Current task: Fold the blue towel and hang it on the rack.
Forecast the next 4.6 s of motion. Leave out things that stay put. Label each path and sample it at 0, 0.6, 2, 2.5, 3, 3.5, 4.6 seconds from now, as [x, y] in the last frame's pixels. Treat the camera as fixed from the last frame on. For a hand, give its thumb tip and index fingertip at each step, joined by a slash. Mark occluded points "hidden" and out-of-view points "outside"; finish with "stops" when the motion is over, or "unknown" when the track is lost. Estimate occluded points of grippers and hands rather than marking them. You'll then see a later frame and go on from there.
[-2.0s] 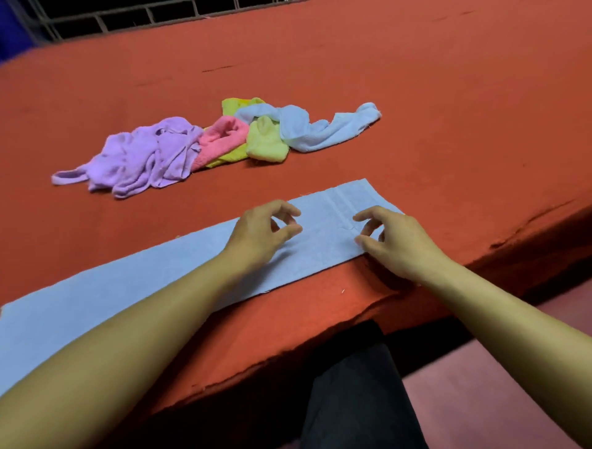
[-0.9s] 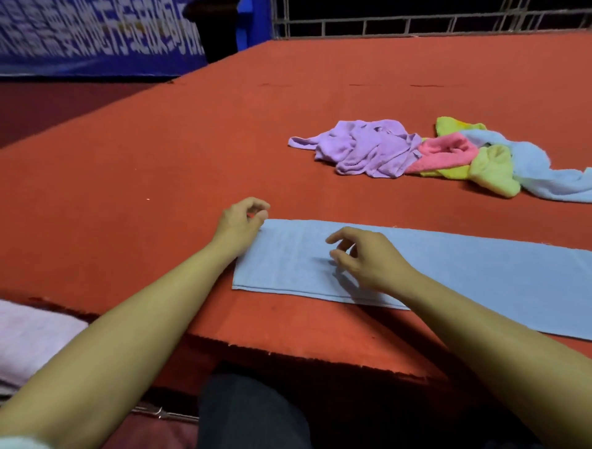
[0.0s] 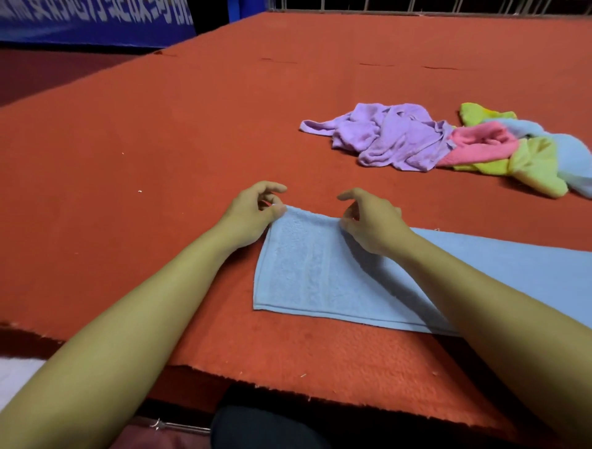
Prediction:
light blue folded towel: [513, 273] [576, 345] [466, 277] [503, 286] [504, 303] [463, 276] outside
left hand: [280, 208]/[284, 192] [261, 302]/[266, 281] outside outside outside outside outside
right hand: [347, 216]/[339, 196] [343, 303]/[327, 264] outside outside outside outside outside

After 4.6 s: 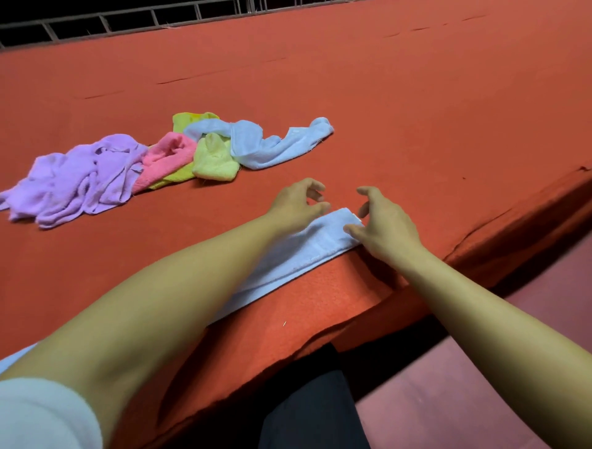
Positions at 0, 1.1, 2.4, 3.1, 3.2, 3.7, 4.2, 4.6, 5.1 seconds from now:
light blue folded towel: [254, 282] [146, 324] [156, 328] [168, 318] [165, 318] [61, 364] [142, 318] [146, 322] [146, 322]
left hand: [329, 206]/[324, 191] [60, 367]/[61, 350] outside outside outside [217, 274]/[227, 263] [336, 245]/[336, 225] [332, 235]/[333, 212] [364, 230]/[326, 197]
right hand: [348, 227]/[358, 188] [197, 302]/[177, 284] outside [15, 389]/outside [31, 372]/[14, 362] [281, 257]/[272, 230] [361, 226]/[371, 210] [354, 229]/[354, 203] [360, 219]/[356, 191]

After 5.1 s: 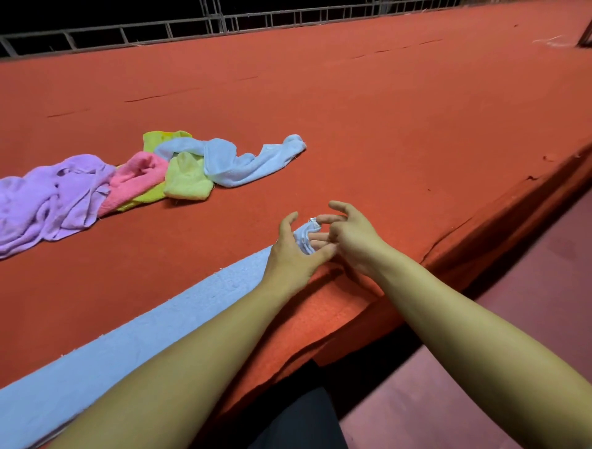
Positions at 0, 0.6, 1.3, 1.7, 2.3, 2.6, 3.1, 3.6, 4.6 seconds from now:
light blue folded towel: [111, 358] [100, 364] [63, 388] [15, 423] outside outside outside outside [10, 419]
left hand: [337, 245]/[299, 214] [273, 234]/[263, 204] outside outside outside outside outside [18, 392]/[32, 347] [25, 332]/[19, 295]
right hand: [334, 234]/[328, 206] [287, 213]/[281, 189] outside outside outside [10, 419]/[25, 362] [55, 387]/[48, 349] [109, 309]/[94, 291] [45, 327]/[26, 288]

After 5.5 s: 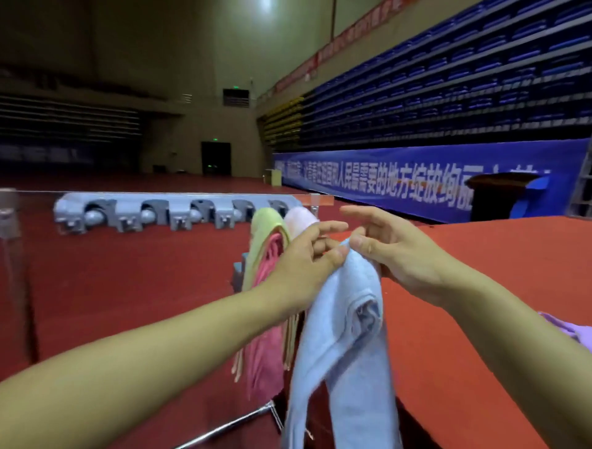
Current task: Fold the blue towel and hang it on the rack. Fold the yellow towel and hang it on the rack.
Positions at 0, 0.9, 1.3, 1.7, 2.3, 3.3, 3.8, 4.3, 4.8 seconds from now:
light blue folded towel: [344, 324] [217, 270] [224, 284] [221, 296] hidden hidden hidden hidden hidden
left hand: [345, 251]/[348, 233] [218, 201]/[224, 181] [219, 211]/[223, 187] [207, 201]/[224, 178] [477, 274]/[489, 252] outside outside outside outside
right hand: [353, 243]/[341, 216] [229, 206]/[234, 169] [231, 213]/[223, 175] [249, 207]/[241, 174] [509, 288]/[507, 265] outside outside outside outside

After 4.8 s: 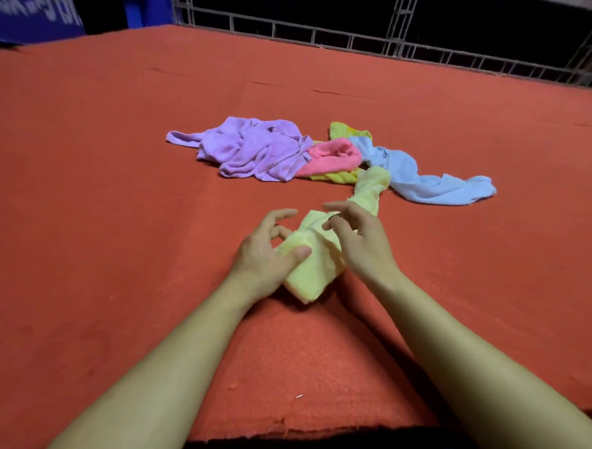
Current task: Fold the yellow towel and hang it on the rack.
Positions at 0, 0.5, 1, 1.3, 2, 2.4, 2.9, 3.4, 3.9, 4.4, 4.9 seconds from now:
pale yellow towel: [324, 245] [318, 241] [304, 238] [278, 261] [280, 260] [280, 262] [285, 243] [296, 276] [291, 270] [222, 293] [230, 271]
left hand: [308, 248]/[298, 213] [311, 245]/[294, 210] [267, 208]/[262, 184] [214, 242]/[214, 223] [242, 263]/[248, 253] [239, 252]/[250, 240] [232, 145]/[248, 134] [222, 249]/[239, 183] [125, 228]/[152, 206] [69, 231]/[71, 204] [114, 221]/[107, 206]
right hand: [336, 221]/[321, 207] [328, 237]/[311, 196] [342, 213]/[357, 175] [303, 244]/[298, 215] [292, 263]/[282, 244] [297, 252]/[287, 228] [316, 197]/[306, 150] [387, 186]/[373, 124] [419, 206]/[410, 164] [267, 229]/[255, 209] [254, 226]/[250, 212]

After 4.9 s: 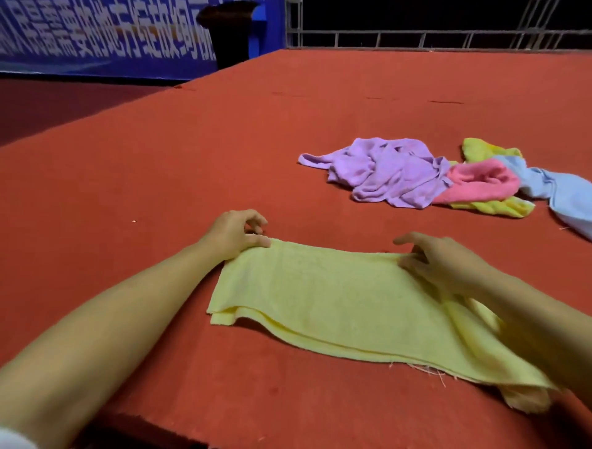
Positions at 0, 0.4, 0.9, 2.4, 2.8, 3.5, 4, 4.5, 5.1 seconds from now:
pale yellow towel: [375, 305] [417, 307] [418, 324] [419, 333] [404, 328] [372, 296] [475, 337] [447, 316] [420, 290]
left hand: [271, 242]/[265, 227] [224, 315]/[226, 288] [197, 309]/[208, 285] [194, 327]/[203, 296] [306, 297]/[315, 283] [513, 318]/[524, 296] [559, 279]/[586, 262] outside [587, 280]/[586, 257]
right hand: [400, 261]/[394, 243] [338, 324]/[324, 296] [312, 332]/[298, 307] [314, 348]/[296, 317] [447, 331]/[443, 300] [553, 312]/[556, 274] outside outside outside

